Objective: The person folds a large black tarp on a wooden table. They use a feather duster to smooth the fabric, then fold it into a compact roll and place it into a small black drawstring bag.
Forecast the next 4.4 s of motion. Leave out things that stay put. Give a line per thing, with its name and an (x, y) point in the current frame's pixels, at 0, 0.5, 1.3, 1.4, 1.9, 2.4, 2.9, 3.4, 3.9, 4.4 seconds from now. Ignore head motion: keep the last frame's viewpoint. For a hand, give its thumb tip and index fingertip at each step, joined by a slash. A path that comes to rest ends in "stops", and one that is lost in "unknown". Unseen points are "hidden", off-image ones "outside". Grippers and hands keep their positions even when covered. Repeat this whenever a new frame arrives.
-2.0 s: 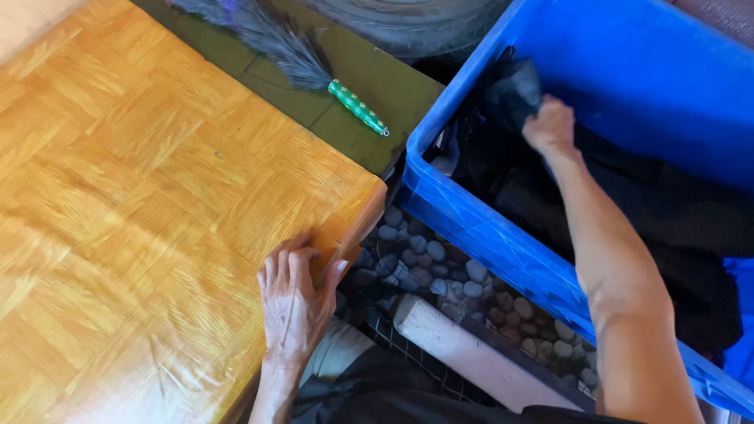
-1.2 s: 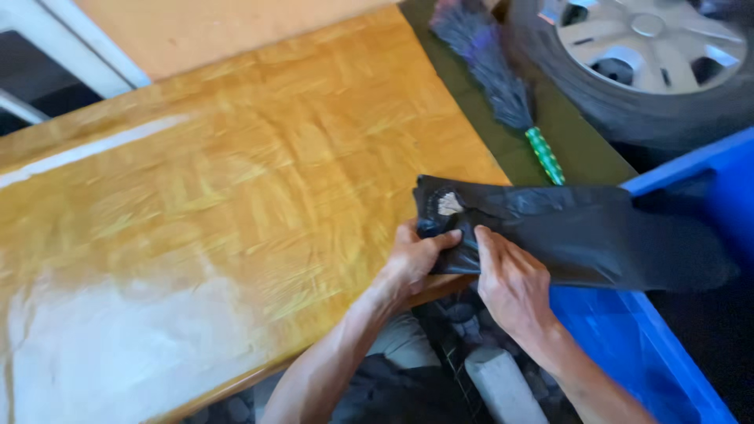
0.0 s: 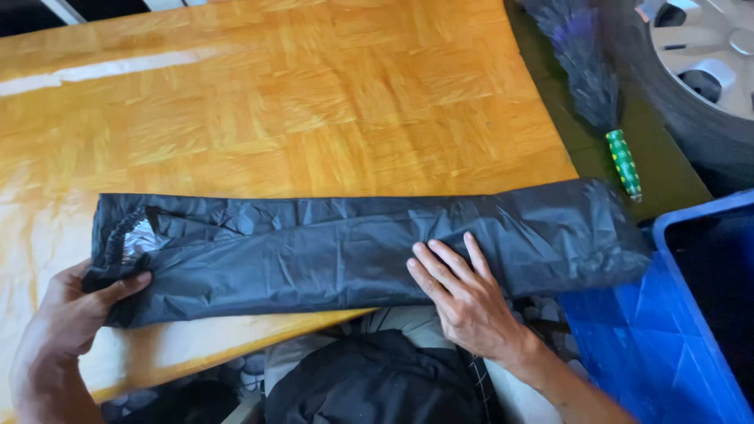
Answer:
black tarp with red trim: (371, 253) (294, 233) (332, 165) (331, 175) (322, 206) (309, 211) (291, 191) (278, 187) stops
feather duster with green handle: (591, 80) (591, 80) (591, 80) (591, 80) (591, 80) (591, 80) (591, 80) (588, 65) (283, 186) (485, 120)
left hand: (145, 276)/(139, 259) (94, 264)/(64, 255) (314, 223)/(287, 199) (335, 207)/(310, 184) (326, 185)/(352, 150) (332, 260)/(308, 191) (318, 245)/(300, 182) (316, 241)/(296, 181) (316, 244)/(255, 208) (286, 220)/(238, 208)
right hand: (444, 289)/(409, 262) (379, 250)/(383, 187) (413, 192)/(460, 149) (416, 194)/(459, 158) (282, 350)/(294, 268) (381, 240)/(395, 174) (400, 208)/(399, 155) (609, 146)/(630, 131) (391, 276)/(356, 234) (515, 253)/(511, 204)

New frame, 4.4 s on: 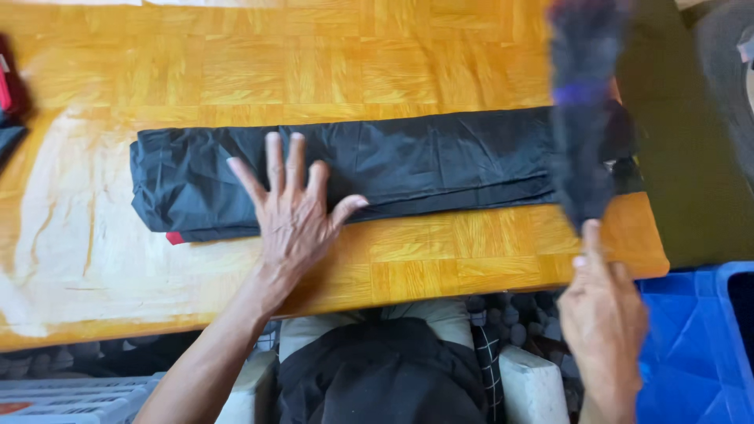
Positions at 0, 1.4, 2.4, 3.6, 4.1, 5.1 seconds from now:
black tarp with red trim: (377, 168) (377, 168) (385, 207) (381, 168) (381, 168) (369, 175)
feather duster with green handle: (583, 135) (685, 130) (688, 127) (549, 143) (317, 146) (641, 115)
left hand: (368, 198)/(318, 176) (340, 211)/(366, 184) (344, 154)/(331, 167) (366, 195)/(311, 133) (345, 187)/(256, 113) (369, 196)/(354, 161)
right hand: (587, 275)/(593, 225) (666, 227)/(687, 199) (665, 224)/(687, 196) (578, 267)/(577, 219) (394, 248)/(379, 214) (622, 262)/(639, 225)

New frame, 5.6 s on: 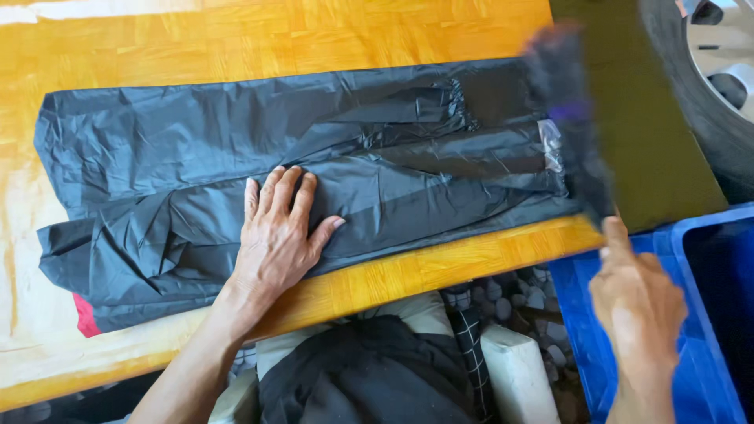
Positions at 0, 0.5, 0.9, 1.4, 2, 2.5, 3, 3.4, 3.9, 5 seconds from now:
black tarp with red trim: (324, 183) (309, 184) (318, 180) (318, 180) (324, 175) (331, 167) (316, 173) stops
feather duster with green handle: (577, 141) (613, 125) (420, 133) (679, 78) (635, 86) (643, 85) (307, 143) (542, 103) (213, 183) (644, 91)
left hand: (340, 221)/(309, 177) (426, 177)/(420, 160) (429, 210)/(412, 167) (343, 244)/(356, 225) (328, 231)/(337, 228) (287, 68)/(295, 24) (304, 191)/(238, 140) (303, 191)/(233, 137) (266, 192)/(150, 138) (338, 264)/(321, 238)
right hand: (614, 256)/(615, 222) (601, 269)/(624, 235) (506, 266)/(507, 227) (645, 200)/(677, 171) (625, 191)/(645, 163) (627, 189)/(649, 163) (441, 244)/(403, 208) (573, 211)/(574, 178) (363, 219)/(316, 198) (647, 187)/(664, 161)

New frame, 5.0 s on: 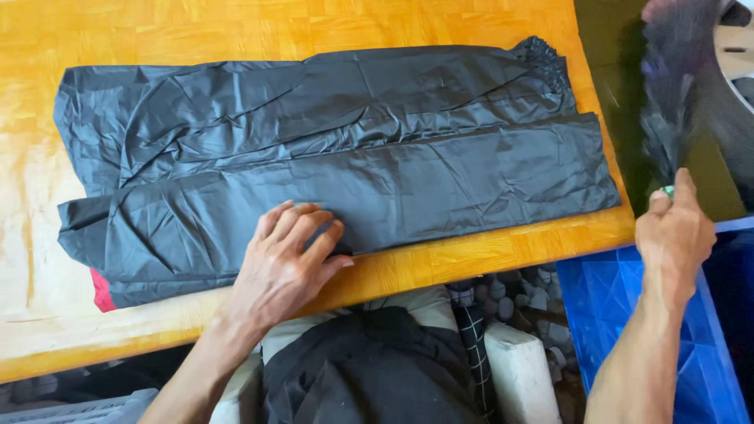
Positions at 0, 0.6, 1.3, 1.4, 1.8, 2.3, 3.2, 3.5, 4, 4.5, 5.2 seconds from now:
feather duster with green handle: (667, 100) (236, 245) (657, 146) (660, 145) (657, 147) (498, 91) (366, 130) (235, 167) (529, 101) (437, 129) (417, 114)
left hand: (352, 256)/(338, 229) (286, 267)/(165, 239) (288, 263)/(301, 242) (288, 248)/(300, 237) (244, 89)/(237, 94) (309, 168)/(270, 115) (179, 106)/(105, 71) (171, 110)/(120, 81) (335, 81)/(318, 55) (350, 92)/(330, 72) (394, 158)/(369, 101)
right hand: (664, 197)/(683, 171) (377, 319)/(347, 287) (650, 249)/(655, 226) (651, 250)/(657, 226) (645, 250)/(652, 226) (539, 233)/(539, 192) (428, 253)/(419, 211) (366, 256)/(331, 221) (551, 227)/(568, 189) (499, 250)/(491, 205) (475, 242)/(476, 199)

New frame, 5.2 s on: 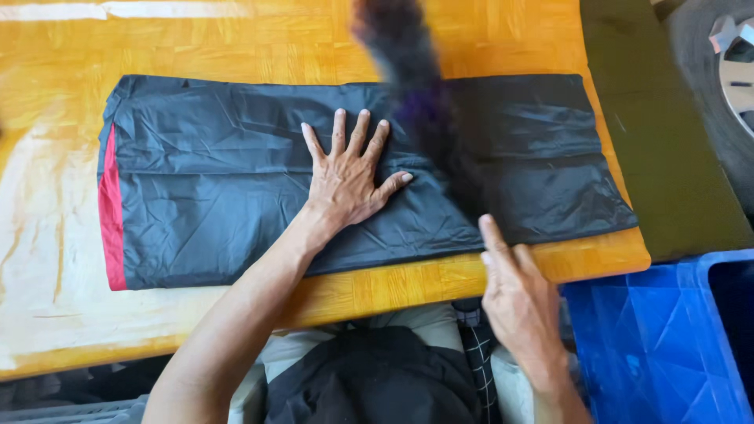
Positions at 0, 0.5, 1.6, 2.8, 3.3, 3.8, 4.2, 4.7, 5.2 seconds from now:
black tarp with red trim: (359, 177) (359, 177) (359, 177) (348, 185) (345, 183) (354, 182) stops
feather duster with green handle: (434, 135) (557, 141) (647, 131) stops
left hand: (410, 175)/(387, 121) (411, 177)/(385, 125) (354, 227)/(316, 185) (310, 233)/(296, 219) (158, 278)/(142, 276) (293, 259)/(260, 213) (292, 261)/(254, 213) (367, 238)/(346, 179) (387, 241)/(366, 182)
right hand: (486, 259)/(488, 217) (578, 251)/(579, 220) (558, 143)/(572, 107) (420, 217)/(401, 216) (383, 246)/(397, 190) (388, 254)/(400, 190) (480, 216)/(501, 169) (416, 227)/(439, 159) (477, 209)/(504, 161)

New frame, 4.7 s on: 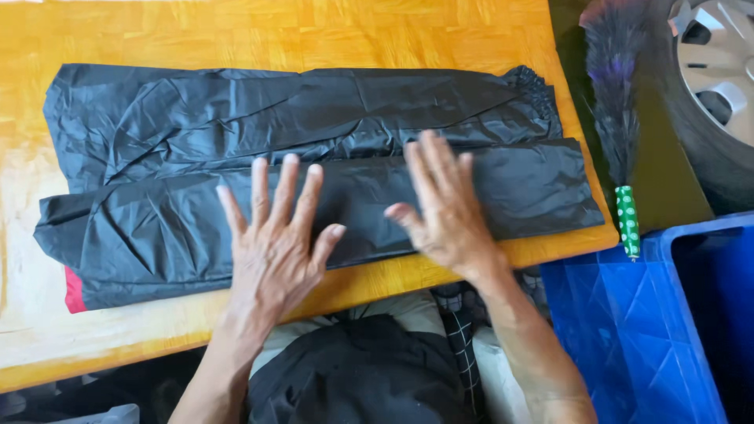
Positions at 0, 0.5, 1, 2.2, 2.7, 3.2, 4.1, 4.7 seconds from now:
left hand: (342, 228)/(316, 168) (363, 230)/(338, 170) (357, 230)/(308, 165) (288, 220)/(206, 172) (229, 219)/(150, 175) (228, 226)/(121, 173) (221, 238)/(180, 185) (207, 238)/(168, 186)
right hand: (392, 215)/(412, 144) (452, 194)/(477, 145) (498, 173)/(536, 140) (297, 231)/(303, 171) (289, 250)/(305, 173) (287, 261)/(302, 172) (287, 260)/(301, 173) (309, 256)/(312, 177)

